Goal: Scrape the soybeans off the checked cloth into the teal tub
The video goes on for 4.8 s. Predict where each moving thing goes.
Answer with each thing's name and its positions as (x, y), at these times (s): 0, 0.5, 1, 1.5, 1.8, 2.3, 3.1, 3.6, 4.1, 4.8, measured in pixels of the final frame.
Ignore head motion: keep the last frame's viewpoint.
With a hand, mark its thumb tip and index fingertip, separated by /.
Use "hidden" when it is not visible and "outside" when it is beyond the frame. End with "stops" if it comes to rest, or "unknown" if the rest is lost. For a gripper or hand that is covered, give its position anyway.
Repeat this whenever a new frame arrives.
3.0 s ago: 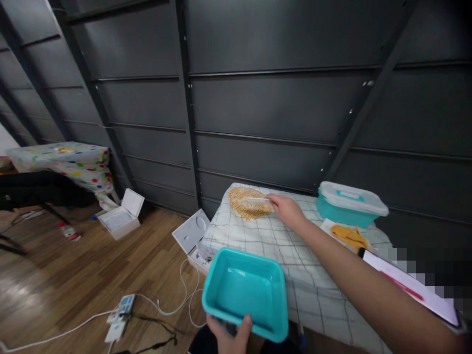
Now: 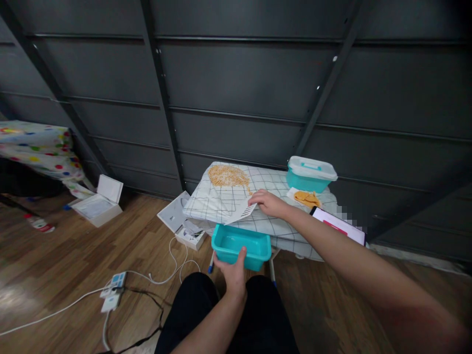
teal plastic tub: (241, 247) (240, 246) (238, 247) (235, 248) (232, 247) (232, 250) (234, 251) (236, 257) (236, 265) (239, 262)
white slotted plastic scraper: (240, 212) (256, 184) (253, 181) (252, 187) (250, 190) (244, 195) (243, 196) (240, 199) stops
loose yellow soybeans: (233, 181) (233, 184) (233, 184) (233, 184) (233, 186) (232, 188) (232, 191) stops
left hand: (241, 246)/(215, 251) (240, 245)/(214, 249) (237, 248)/(211, 250) (232, 247)/(209, 249) (230, 246)/(208, 249) (230, 250)/(205, 251) (232, 251)/(206, 250) (232, 258)/(207, 258) (230, 268)/(203, 261) (237, 264)/(208, 262)
right hand: (262, 205)/(248, 209) (269, 185)/(259, 179) (268, 183)/(261, 179) (266, 187)/(260, 185) (263, 192)/(259, 190) (258, 199)/(254, 196) (252, 204)/(251, 200) (248, 209)/(248, 204) stops

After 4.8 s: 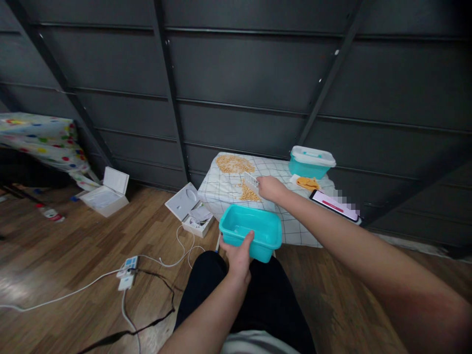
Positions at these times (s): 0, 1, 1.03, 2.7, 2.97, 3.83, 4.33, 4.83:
teal plastic tub: (251, 231) hidden hidden (241, 219) stops
white slotted plastic scraper: (251, 181) (250, 186) (251, 185) (233, 179) (234, 186) (245, 198) (261, 179) (251, 185)
loose yellow soybeans: (241, 175) (241, 175) (241, 175) (237, 173) (238, 173) (236, 164) stops
right hand: (261, 189)/(259, 186) (260, 191)/(257, 189) (260, 191)/(257, 189) (248, 179)/(240, 176) (253, 185)/(242, 183) (265, 192)/(254, 193) (275, 180)/(265, 173) (261, 189)/(255, 181)

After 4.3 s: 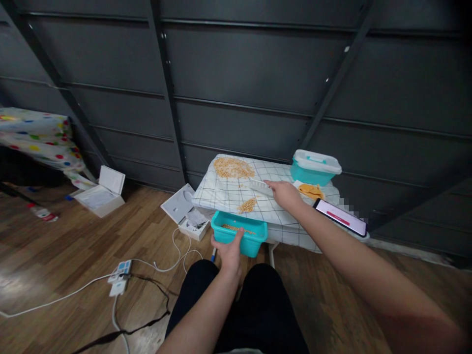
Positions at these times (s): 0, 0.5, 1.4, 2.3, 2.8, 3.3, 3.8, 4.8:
white slotted plastic scraper: (261, 187) (249, 194) (232, 181) (240, 212) (242, 212) (252, 200) (248, 213) (243, 217)
left hand: (240, 228)/(214, 232) (242, 228)/(215, 234) (234, 227)/(207, 234) (230, 228)/(204, 236) (239, 229)/(213, 234) (246, 230)/(219, 234) (244, 230)/(218, 234) (238, 231)/(212, 235)
right hand: (275, 189)/(265, 180) (261, 201)/(254, 190) (241, 184)/(235, 177) (262, 210)/(249, 208) (265, 212)/(251, 208) (271, 208)/(259, 196) (270, 223)/(255, 210) (262, 225)/(251, 217)

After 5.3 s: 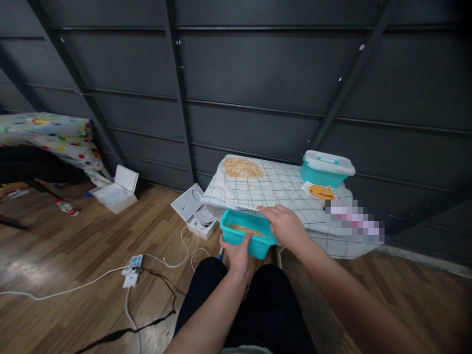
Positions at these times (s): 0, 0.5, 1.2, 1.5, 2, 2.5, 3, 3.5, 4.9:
teal plastic tub: (248, 232) (250, 232) (251, 233) (244, 231) (249, 231) (250, 232) (248, 233) (237, 231) (247, 232)
white slotted plastic scraper: (249, 209) (256, 215) (259, 193) (254, 213) (258, 214) (258, 209) (262, 202) (225, 193) (233, 160)
left hand: (249, 228)/(222, 232) (251, 228)/(223, 233) (252, 229)/(227, 232) (246, 228)/(221, 231) (250, 229)/(225, 231) (250, 229)/(224, 231) (248, 229)/(221, 232) (235, 227)/(213, 233) (243, 226)/(221, 229)
right hand: (270, 217)/(257, 208) (277, 227)/(263, 218) (274, 200)/(264, 192) (273, 223)/(260, 215) (280, 223)/(265, 215) (277, 217)/(264, 208) (281, 208)/(268, 198) (241, 192)/(230, 188) (244, 159)/(238, 156)

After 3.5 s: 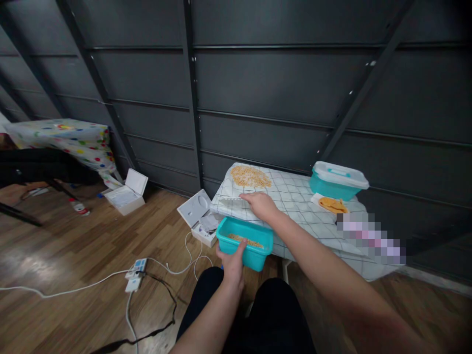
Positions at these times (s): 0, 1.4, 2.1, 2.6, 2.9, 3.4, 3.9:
teal plastic tub: (245, 242) (255, 243) stops
white slotted plastic scraper: (234, 202) (242, 169) (238, 167) (240, 173) (244, 174) (247, 180) (254, 185)
left hand: (243, 237)/(220, 241) (251, 237)/(228, 238) stops
right hand: (250, 201)/(239, 197) (254, 168)/(247, 165) (245, 162)/(239, 164) (251, 167)/(244, 169) (257, 169)/(250, 172) (262, 173)/(255, 176) (267, 180)/(260, 180)

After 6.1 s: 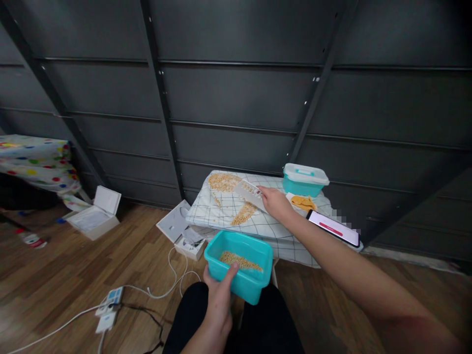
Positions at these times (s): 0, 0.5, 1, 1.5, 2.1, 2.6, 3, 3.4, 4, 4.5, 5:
teal plastic tub: (239, 264) (233, 275) (233, 267) (234, 258) (237, 258) (237, 260) (240, 261) (238, 255) stops
white slotted plastic scraper: (250, 194) (242, 210) (240, 222) (251, 222) (251, 203) (246, 205) (243, 205) (243, 210) (242, 208) (240, 212) (229, 204)
loose yellow soybeans: (232, 191) (232, 191) (232, 191) (232, 191) (232, 191) (232, 191) (232, 191) (236, 198) (235, 200) (231, 202) (228, 195)
left hand: (233, 260)/(211, 260) (227, 273)/(204, 271) (226, 267)/(202, 263) (232, 261)/(205, 266) (238, 262)/(207, 266) (238, 264)/(208, 268) (239, 261)/(213, 263) (238, 252)/(212, 256) (237, 249)/(209, 255) stops
right hand: (262, 194)/(256, 188) (254, 206)/(246, 199) (253, 224)/(244, 219) (262, 220)/(254, 215) (262, 202)/(257, 197) (258, 205)/(252, 200) (255, 207)/(249, 202) (253, 210)/(247, 207) (250, 211)/(246, 210) (249, 217)/(246, 216) (241, 207)/(233, 202)

